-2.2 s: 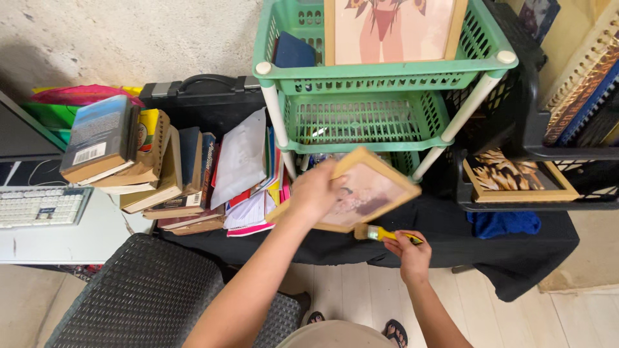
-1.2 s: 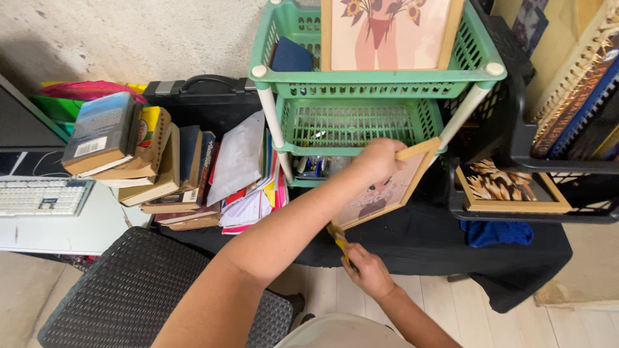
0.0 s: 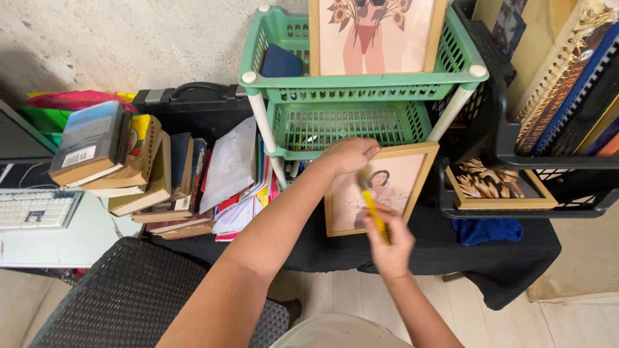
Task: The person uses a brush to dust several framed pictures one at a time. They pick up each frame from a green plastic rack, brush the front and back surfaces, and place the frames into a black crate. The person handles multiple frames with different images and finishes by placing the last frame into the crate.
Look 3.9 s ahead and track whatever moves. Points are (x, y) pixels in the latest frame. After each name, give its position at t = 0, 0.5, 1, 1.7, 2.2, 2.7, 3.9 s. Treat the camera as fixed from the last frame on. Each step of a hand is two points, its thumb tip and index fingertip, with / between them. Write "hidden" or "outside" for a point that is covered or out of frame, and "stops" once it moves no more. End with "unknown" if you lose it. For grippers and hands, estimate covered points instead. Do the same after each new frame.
yellow-handled paintbrush: (372, 207) (442, 194) (430, 188) (349, 230) (368, 217) (385, 205) (410, 203)
right hand: (368, 220)/(374, 215) (442, 209)/(448, 207) (432, 203)/(437, 195) (351, 252)/(351, 240) (367, 243)/(368, 231) (384, 232)/(387, 223) (406, 225)/(408, 217)

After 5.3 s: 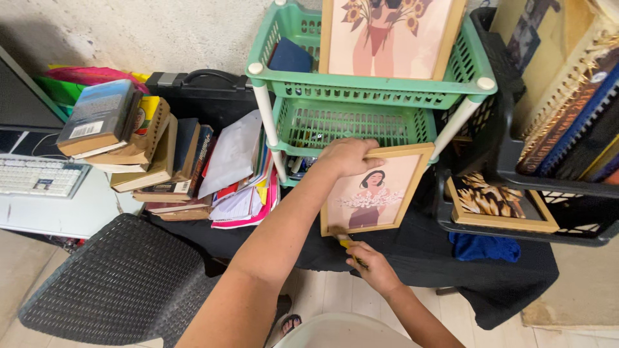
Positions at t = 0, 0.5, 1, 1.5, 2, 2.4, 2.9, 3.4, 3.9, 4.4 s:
wooden framed picture of a woman with white flowers: (371, 191) (374, 194) (373, 198) (360, 213) (348, 211) (368, 193) (365, 192) (355, 191) stops
yellow-handled paintbrush: (347, 246) (369, 239) (403, 243) (458, 211) (418, 221) (428, 213) (400, 205) (454, 205) (333, 193) (314, 246)
left hand: (383, 163)/(375, 148) (386, 170)/(377, 153) (374, 179)/(375, 161) (368, 198)/(375, 201) (350, 194)/(355, 192) (345, 158)/(350, 149) (343, 137)/(345, 152) (341, 134)/(342, 144) (341, 132)/(343, 141) (346, 135)/(345, 145)
right hand: (348, 264)/(349, 254) (362, 251)/(367, 243) (399, 246)/(404, 242) (434, 202)/(432, 181) (403, 178)/(402, 174) (421, 172)/(421, 176) (425, 205)/(418, 196) (452, 212)/(459, 209) (329, 216)/(335, 207) (311, 258)/(314, 250)

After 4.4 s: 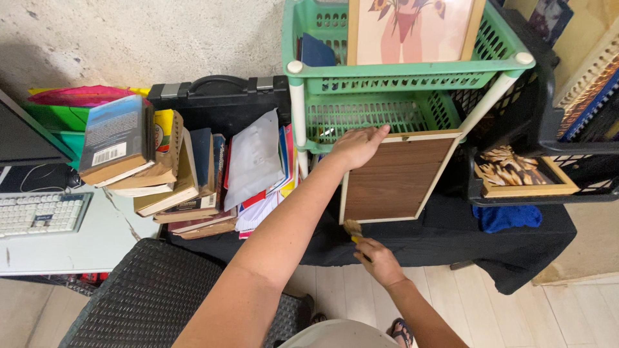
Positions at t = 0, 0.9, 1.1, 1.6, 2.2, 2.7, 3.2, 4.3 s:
wooden framed picture of a woman with white flowers: (395, 178) (393, 176) (394, 175) (389, 175) (391, 175) (395, 179) (449, 242) (525, 204)
yellow-handled paintbrush: (357, 240) (415, 222) (424, 222) (454, 171) (392, 210) (388, 229) (484, 287) (579, 224)
left hand: (386, 125)/(377, 136) (390, 132)/(378, 137) (391, 131)/(381, 135) (388, 130)/(375, 132) (391, 135)/(375, 132) (385, 162)/(370, 146) (427, 235)/(422, 225) (510, 237)/(516, 227)
right hand: (356, 251)/(358, 244) (408, 231)/(413, 225) (418, 226)/(425, 221) (443, 192)/(453, 188) (382, 230)/(386, 226) (384, 243)/(390, 235) (514, 257)/(496, 257) (561, 193)/(556, 187)

